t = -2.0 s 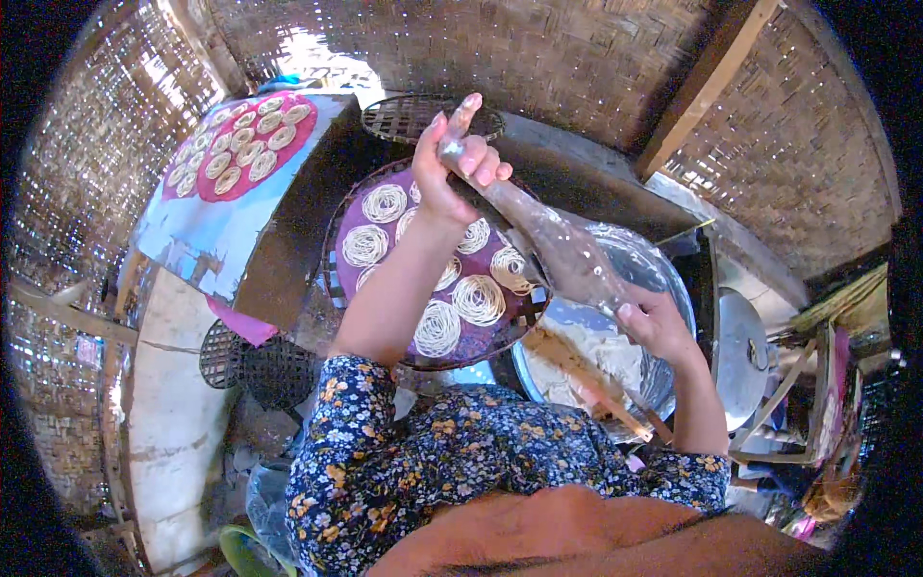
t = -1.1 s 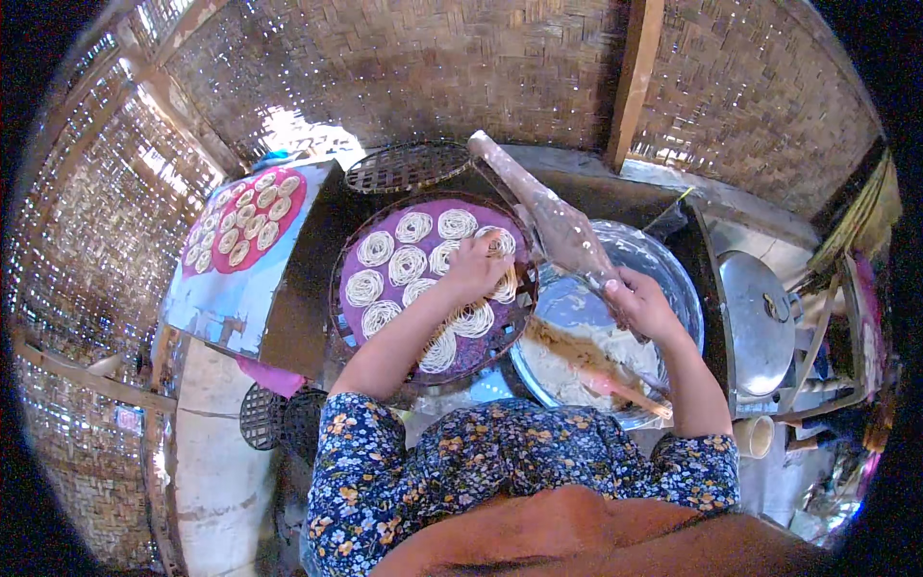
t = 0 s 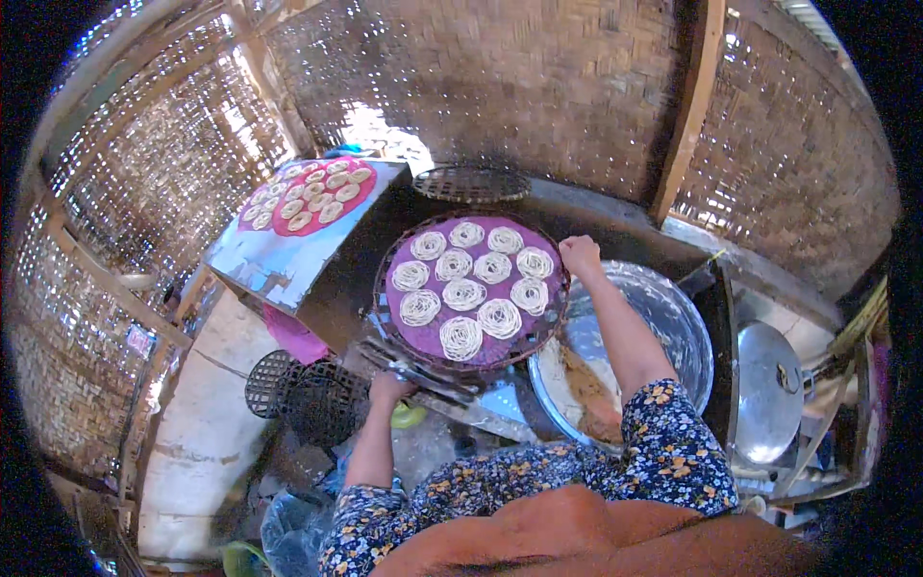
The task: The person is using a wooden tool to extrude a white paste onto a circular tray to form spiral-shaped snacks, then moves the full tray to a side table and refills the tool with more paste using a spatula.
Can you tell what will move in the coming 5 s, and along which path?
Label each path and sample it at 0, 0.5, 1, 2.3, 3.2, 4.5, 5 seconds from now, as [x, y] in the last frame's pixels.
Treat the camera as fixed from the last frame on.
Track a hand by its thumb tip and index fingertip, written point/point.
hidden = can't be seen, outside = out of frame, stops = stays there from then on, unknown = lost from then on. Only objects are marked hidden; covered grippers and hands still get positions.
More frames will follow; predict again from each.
wooden press plunger half: [421, 365] [424, 371] [424, 371] [424, 371] [424, 371] [424, 371] [370, 332]
wooden press half with metal barrel: [410, 376] [420, 375] [420, 375] [420, 375] [420, 375] [420, 375] [403, 351]
round purple mat: [473, 288] [470, 290] [471, 289] [254, 226] [245, 226] stops
round purple mat: hidden hidden [293, 332] [293, 332] [303, 326] [474, 279] [470, 273]
left hand: [412, 386]/[396, 379] [368, 316]/[353, 308] [391, 288]/[378, 282] [212, 238]/[203, 233] [292, 324]/[285, 321] [410, 373]/[401, 353] [416, 365]/[404, 356]
right hand: [563, 245]/[563, 249] [548, 242]/[558, 235] [547, 235]/[549, 230] [298, 180]/[297, 176] [355, 247]/[348, 226] [549, 267]/[560, 248] [555, 257]/[570, 234]

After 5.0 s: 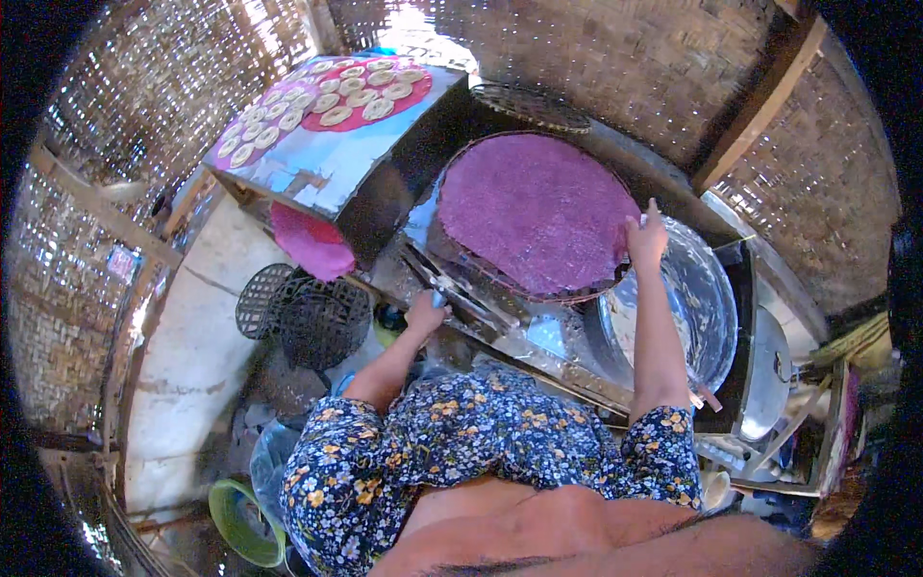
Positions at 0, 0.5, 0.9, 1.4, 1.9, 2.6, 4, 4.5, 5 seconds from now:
wooden press plunger half: [466, 287] [428, 230] [514, 202] [528, 204] [537, 206] [521, 205] [610, 275] [603, 189] [713, 219]
wooden press half with metal barrel: [448, 296] [403, 250] [475, 222] [495, 219] [500, 220] [480, 201] [580, 277] [563, 203] [611, 301]
round purple mat: [537, 213] [483, 217] stops
left hand: [447, 309]/[433, 296] [417, 265]/[406, 241] [385, 91]/[454, 79] [438, 94]/[491, 86] [429, 81]/[487, 72] [393, 63]/[450, 54] [533, 255]/[534, 266] [572, 242]/[591, 191] [630, 263]/[636, 247]
right hand: [635, 218]/[657, 197] [490, 284]/[465, 311] [584, 259]/[543, 301] [581, 257]/[572, 299] [600, 283]/[596, 301] [597, 304]/[601, 296] [627, 360]/[620, 365] [621, 290]/[605, 294] [687, 202]/[724, 158]

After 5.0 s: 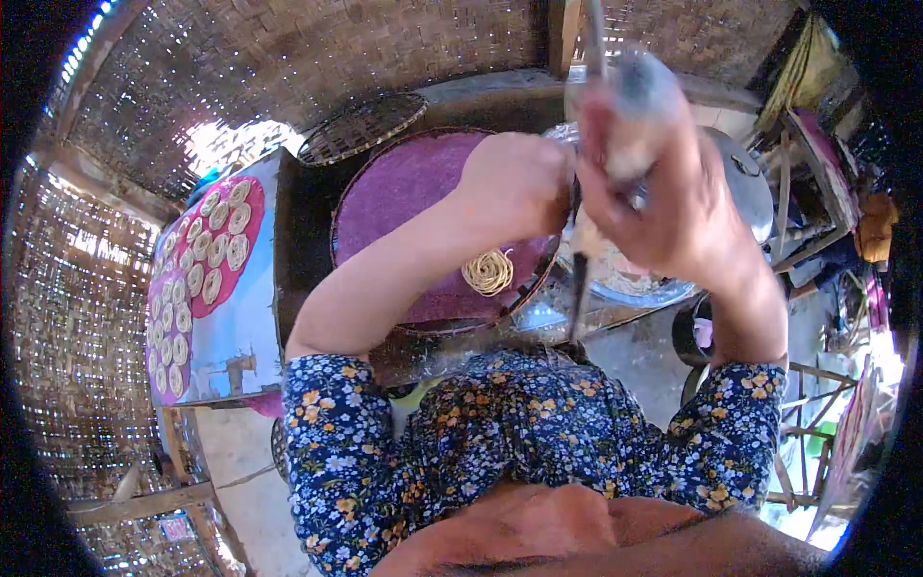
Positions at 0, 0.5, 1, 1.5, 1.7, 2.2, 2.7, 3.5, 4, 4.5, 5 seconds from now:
wooden press plunger half: [620, 123] [748, 256] [580, 193] [498, 271] [471, 296] [484, 292] [499, 252] [549, 233] [551, 232] [529, 243] [552, 231]
wooden press half with metal barrel: [577, 238] [514, 182] [405, 190] [326, 266] [302, 308] [334, 293] [439, 196] [546, 168] [537, 169] [506, 145] [524, 144]
long narrow spatula: hidden hidden hidden [645, 233] [632, 235] [625, 250] [630, 199] [618, 201] [696, 217] [688, 184] [610, 194]
left hand: [568, 195]/[563, 179] [522, 206]/[514, 178] [473, 190]/[455, 158] [411, 265]/[373, 223] [413, 273]/[375, 227] [420, 278]/[380, 233] [432, 183]/[454, 152] [552, 183]/[540, 145] [544, 184]/[533, 147] [525, 153]/[525, 131] [528, 143]/[526, 114]
right hand: [604, 140]/[621, 90] [791, 207]/[810, 182] [633, 256]/[636, 240] [681, 246]/[684, 243] [661, 251]/[663, 249] [642, 265]/[645, 260] [679, 240]/[670, 243] [646, 216]/[637, 203] [730, 215]/[739, 204] [719, 205]/[733, 195] [648, 217]/[656, 199]

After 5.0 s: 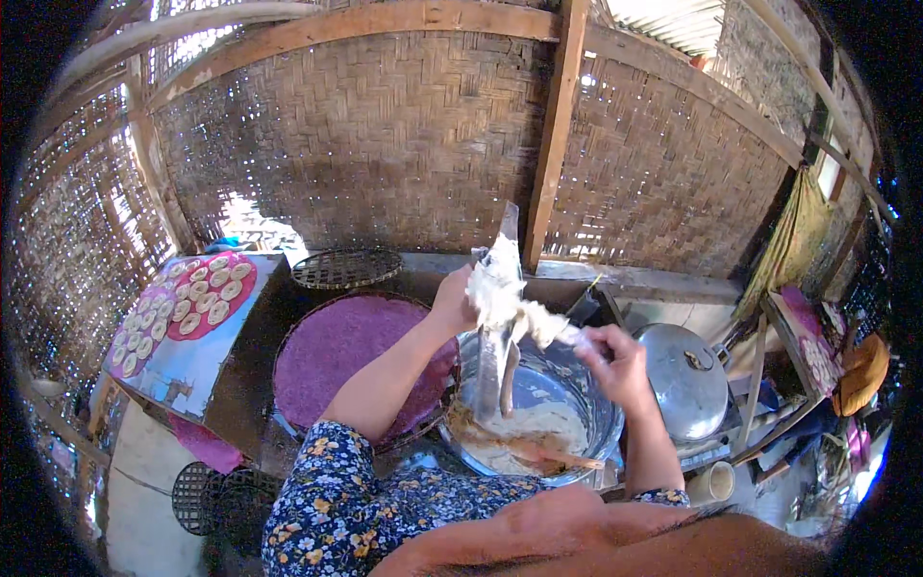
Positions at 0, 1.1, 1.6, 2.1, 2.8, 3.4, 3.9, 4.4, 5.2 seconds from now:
wooden press plunger half: [509, 368] [505, 358] [531, 352] [524, 363] [504, 359] [449, 370] [412, 397] [476, 354] [423, 376]
wooden press half with metal barrel: [498, 296] [480, 276] [506, 289] [500, 270] [490, 280] [411, 245] [354, 279] [367, 312] [302, 362]
long narrow spatula: [555, 329] [600, 260] [574, 277] [555, 326] [551, 332] [543, 324] [490, 439] [512, 389] [559, 441]
left hand: [501, 294]/[503, 273] [500, 295]/[501, 271] [512, 287]/[514, 270] [504, 280]/[495, 259] [501, 280]/[505, 270] [402, 288]/[408, 269] [356, 319]/[359, 300] [434, 320]/[425, 296] [359, 356]/[343, 330]
right hand: [586, 349]/[594, 337] [625, 306]/[632, 293] [597, 319]/[607, 307] [581, 343]/[585, 333] [587, 352]/[591, 340] [567, 355]/[568, 342] [538, 437]/[537, 425] [545, 429]/[542, 424] [538, 422]/[541, 413]

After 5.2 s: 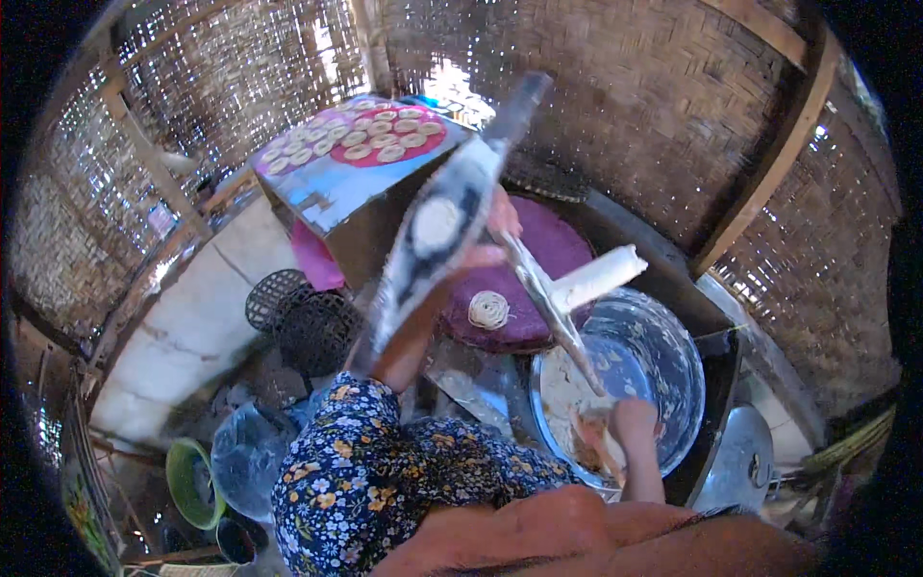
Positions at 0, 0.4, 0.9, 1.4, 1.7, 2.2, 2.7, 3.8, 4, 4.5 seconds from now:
wooden press plunger half: [545, 300] [551, 330] [652, 294] [558, 230] [556, 234] [633, 262] [572, 276] [530, 251] [539, 276] [576, 334]
wooden press half with metal barrel: [437, 225] [443, 199] [485, 283] [510, 263] [517, 266] [504, 308] [526, 293] [491, 258] [504, 288] [535, 333]
long narrow spatula: [613, 440] [654, 385] [654, 385] [654, 385] hidden hidden hidden hidden hidden hidden
left hand: [496, 247]/[494, 215] [485, 260]/[509, 183] [487, 309]/[521, 257] [511, 306]/[539, 236] [517, 318]/[547, 249] [434, 174]/[527, 44] [480, 157]/[517, 161] [399, 141]/[421, 142] [415, 160]/[447, 167] [567, 281]/[574, 325]
right hand: [611, 410]/[618, 404] [659, 345]/[556, 314] [651, 323]/[660, 266] [516, 346]/[559, 242] [510, 353]/[582, 241] [597, 396]/[578, 371] unknown

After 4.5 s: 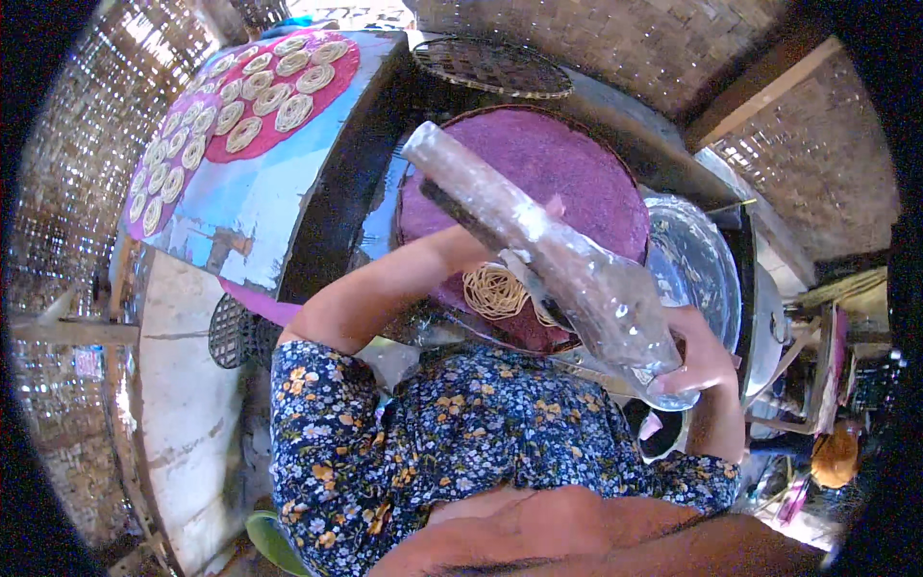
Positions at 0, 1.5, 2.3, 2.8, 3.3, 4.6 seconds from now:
wooden press plunger half: [574, 271] [482, 177] [489, 185] [493, 211] [510, 207] [548, 197]
wooden press half with metal barrel: [526, 281] [450, 207] [451, 212] [459, 237] [481, 228] [516, 220]
left hand: [539, 197]/[558, 239] [284, 92]/[348, 46] [234, 107]/[296, 30] [245, 118]/[311, 48] [469, 165]/[493, 185] [403, 63]/[450, 41]
right hand: [655, 393]/[632, 323] [557, 236]/[541, 253] [604, 271]/[584, 237] [605, 292]/[579, 250] [596, 285]/[580, 241] [620, 246]/[611, 268]

